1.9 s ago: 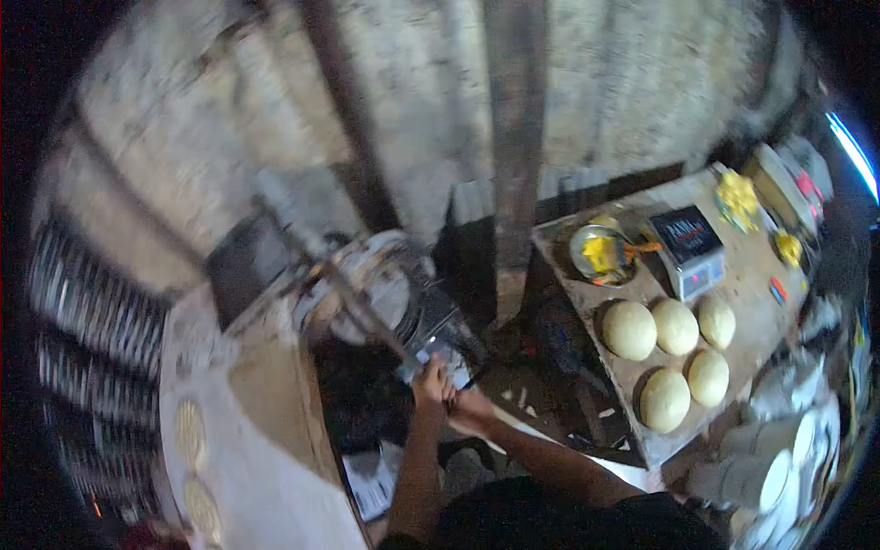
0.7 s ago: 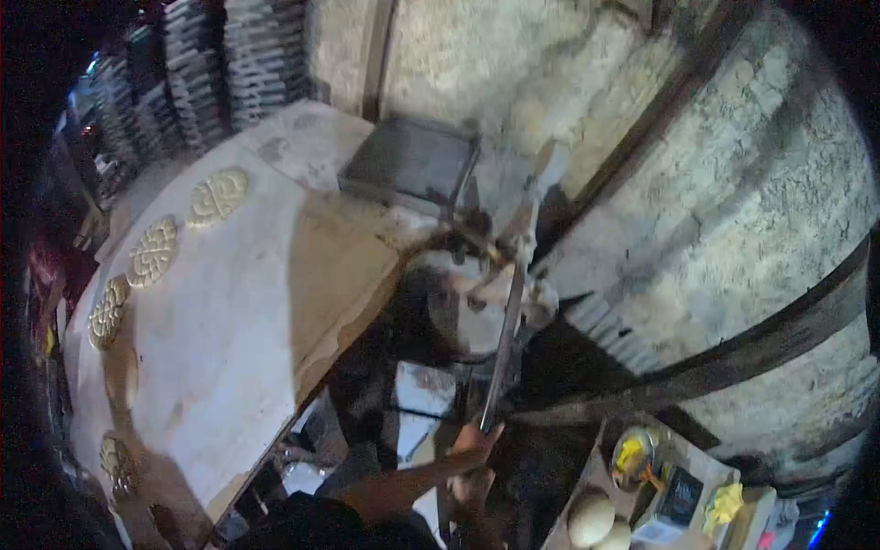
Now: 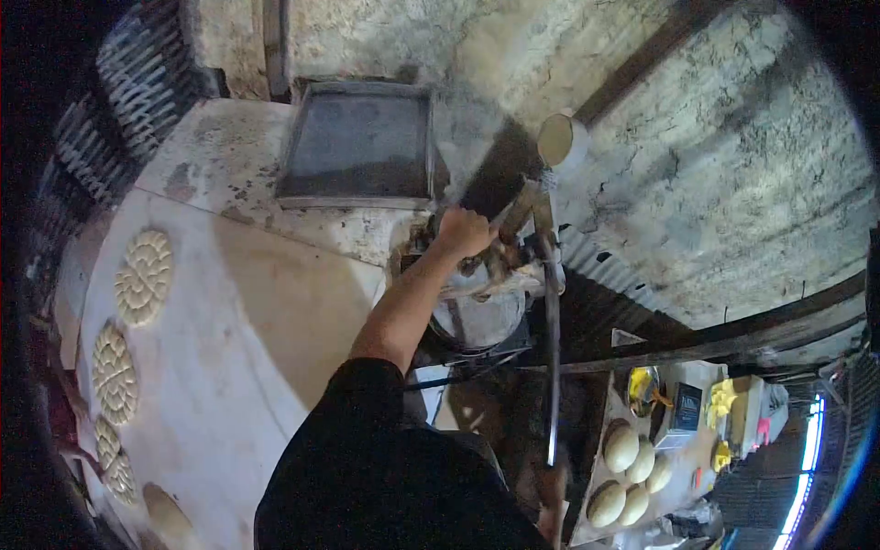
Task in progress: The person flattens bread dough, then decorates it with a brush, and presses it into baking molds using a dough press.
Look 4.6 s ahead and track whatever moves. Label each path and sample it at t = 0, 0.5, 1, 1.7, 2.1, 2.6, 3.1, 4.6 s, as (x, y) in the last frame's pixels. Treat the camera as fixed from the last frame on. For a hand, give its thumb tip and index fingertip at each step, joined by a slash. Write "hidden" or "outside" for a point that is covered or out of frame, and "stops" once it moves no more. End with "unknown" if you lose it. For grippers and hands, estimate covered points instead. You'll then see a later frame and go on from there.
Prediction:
long metal press lever: (553, 364) (627, 175) (623, 141) stops
round metal pan with handle: hidden hidden (501, 365) (448, 347) (472, 427) (371, 437) (203, 537) (295, 390)
segmented dough round: hidden hidden hidden hidden (482, 422) (376, 452) (239, 468) (159, 423)
left hand: (497, 234)/(471, 235) (504, 223)/(473, 233) (455, 330)/(448, 299) (431, 459)/(434, 446) (442, 436)/(435, 433) (398, 443)/(394, 434) (199, 456)/(201, 449) (354, 474)/(330, 476)
right hand: (534, 453)/(530, 446) (778, 206)/(792, 204) (645, 247)/(643, 238) (496, 362)/(485, 364) (545, 413)/(536, 417) outside outside (624, 430)/(624, 428)

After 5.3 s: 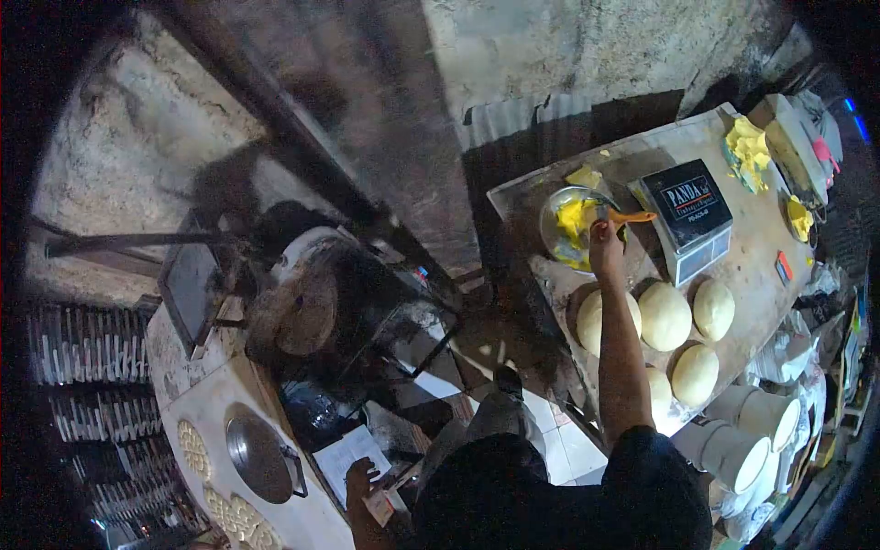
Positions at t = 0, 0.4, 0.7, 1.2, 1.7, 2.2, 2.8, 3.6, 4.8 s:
orange-handled pastry brush: (605, 223) (507, 318) (263, 450) (263, 493) (249, 480) (285, 469) (597, 237) hidden hidden
left hand: (365, 464)/(370, 462) (292, 506)/(305, 499) (286, 493)/(276, 495) (279, 497)/(274, 497) (287, 495)/(277, 498) (292, 482)/(287, 483) (322, 468)/(314, 468) outside outside/(306, 549)
right hand: (596, 229)/(597, 230) (541, 327)/(538, 320) (264, 444)/(263, 436) (259, 491)/(255, 490) (248, 479)/(246, 476) (285, 466)/(284, 460) (523, 325)/(525, 311) (304, 531)/(310, 528) outside

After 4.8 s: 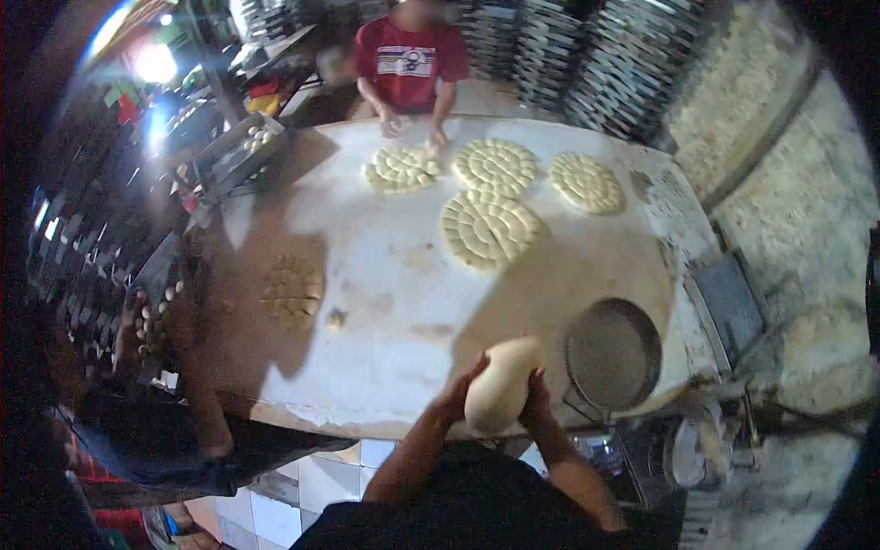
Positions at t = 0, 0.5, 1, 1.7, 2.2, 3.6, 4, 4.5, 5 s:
smooth dough ball: (500, 385) (704, 536) (710, 531) (629, 395) (538, 318) (486, 391) (490, 347) (494, 353) (493, 390)
left hand: (483, 357)/(498, 366) outside/(751, 548) outside/(742, 524) (640, 381)/(651, 350) (502, 324)/(494, 301) (461, 373)/(470, 375) (456, 341)/(445, 346) (487, 326)/(486, 329) (463, 378)/(465, 379)
right hand: (547, 366)/(514, 349) outside/(769, 514) outside/(767, 545) (636, 387)/(651, 363) (478, 347)/(483, 326) (534, 383)/(521, 383) (523, 299)/(532, 290) (501, 327)/(498, 325) (538, 353)/(533, 354)

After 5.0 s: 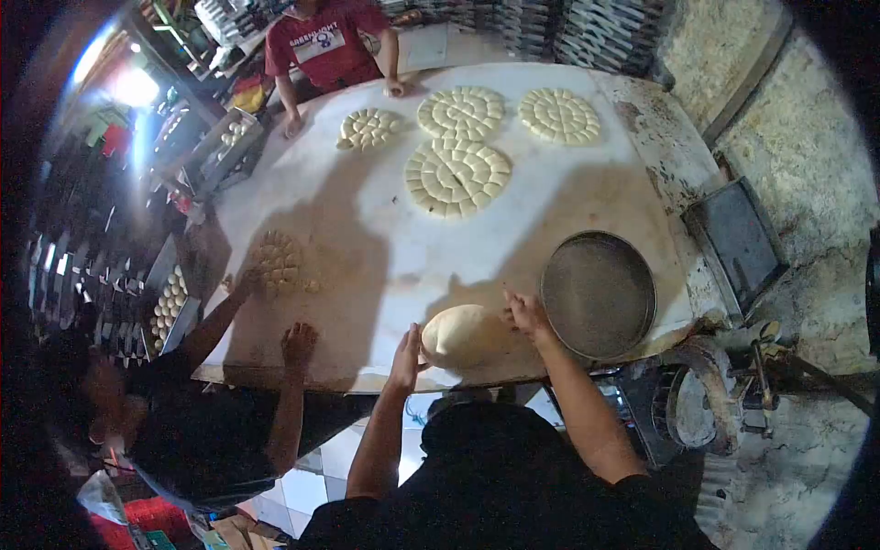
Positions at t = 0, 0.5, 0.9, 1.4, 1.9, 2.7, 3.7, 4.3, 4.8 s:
smooth dough ball: (463, 337) (563, 389) (659, 297) (602, 290) (594, 291) (594, 297) stops
left hand: (416, 324)/(427, 326) (548, 367)/(546, 353) (563, 288)/(565, 274) (599, 276)/(607, 252) (603, 300)/(616, 274) (597, 282)/(607, 255) (628, 288)/(633, 279) (585, 466)/(588, 457) (599, 474)/(591, 461)
right hand: (500, 295)/(501, 297) (616, 381)/(579, 371) (662, 332)/(707, 287) (619, 289)/(641, 275) (583, 283)/(612, 263) (597, 289)/(608, 266) outside/(574, 548) outside outside

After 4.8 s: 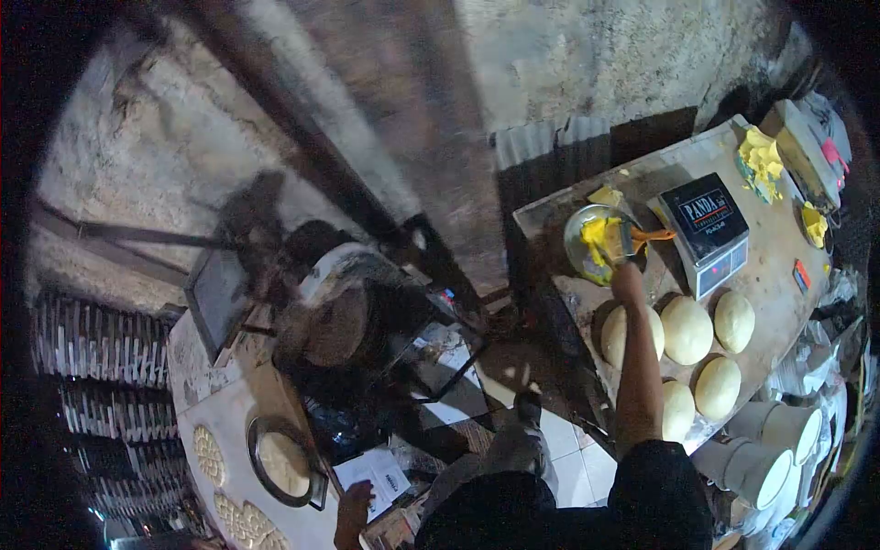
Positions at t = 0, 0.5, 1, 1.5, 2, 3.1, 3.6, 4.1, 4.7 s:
round metal pan with handle: (282, 461) (282, 461) (280, 460) (282, 459) (283, 458) (283, 458) (288, 450) (353, 453) (466, 406)
smooth dough ball: (283, 462) (283, 462) (283, 462) (283, 462) (283, 462) (283, 462) (283, 462) (347, 466) (457, 418)
orange-handled pastry brush: (616, 247) (308, 438) (249, 467) (263, 478) (283, 480) (602, 257) stops
left hand: (367, 487)/(370, 484) (294, 488)/(286, 479) (278, 483)/(272, 477) (301, 480)/(299, 467) (318, 536)/(323, 532) (340, 478)/(335, 466) (327, 536)/(330, 532) (356, 501)/(355, 500) (435, 444)/(430, 443)
right hand: (607, 273)/(608, 265) (341, 436)/(337, 429) (271, 470)/(259, 460) (281, 476)/(268, 468) (303, 479)/(293, 473) (536, 312)/(549, 305) (319, 466)/(325, 457) (386, 463)/(393, 458) (509, 424)/(500, 430)

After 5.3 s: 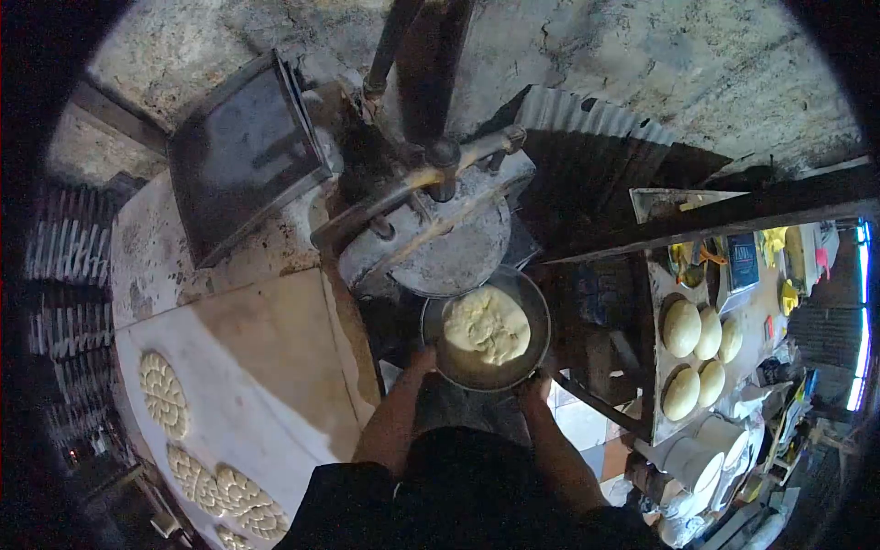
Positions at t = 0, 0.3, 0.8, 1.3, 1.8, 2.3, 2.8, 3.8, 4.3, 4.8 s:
long metal press lever: (392, 34) (392, 34) (392, 34) (392, 34) (776, 334) (564, 277) (522, 300) (514, 290) (521, 280) (524, 269)
short metal press handle: (392, 197) (407, 187) (404, 178) (382, 193) (397, 190) (401, 212) (409, 214) (377, 223) stops
round metal pan with handle: (485, 327) (454, 292) (427, 279) (446, 265) (446, 265) hidden hidden hidden hidden hidden
smooth dough ball: (485, 326) (473, 290) hidden hidden hidden hidden hidden hidden hidden hidden
left hand: (439, 343)/(428, 343) (403, 223)/(397, 180) (423, 193)/(393, 176) (382, 214)/(360, 195) (389, 225)/(367, 219) (396, 224)/(370, 222) (403, 215)/(371, 225) (585, 366)/(587, 373) (577, 365)/(573, 363) (524, 342)/(487, 322)
right hand: (535, 360)/(527, 357) (503, 316)/(487, 313) (474, 280)/(472, 284) (544, 156)/(548, 158) unknown

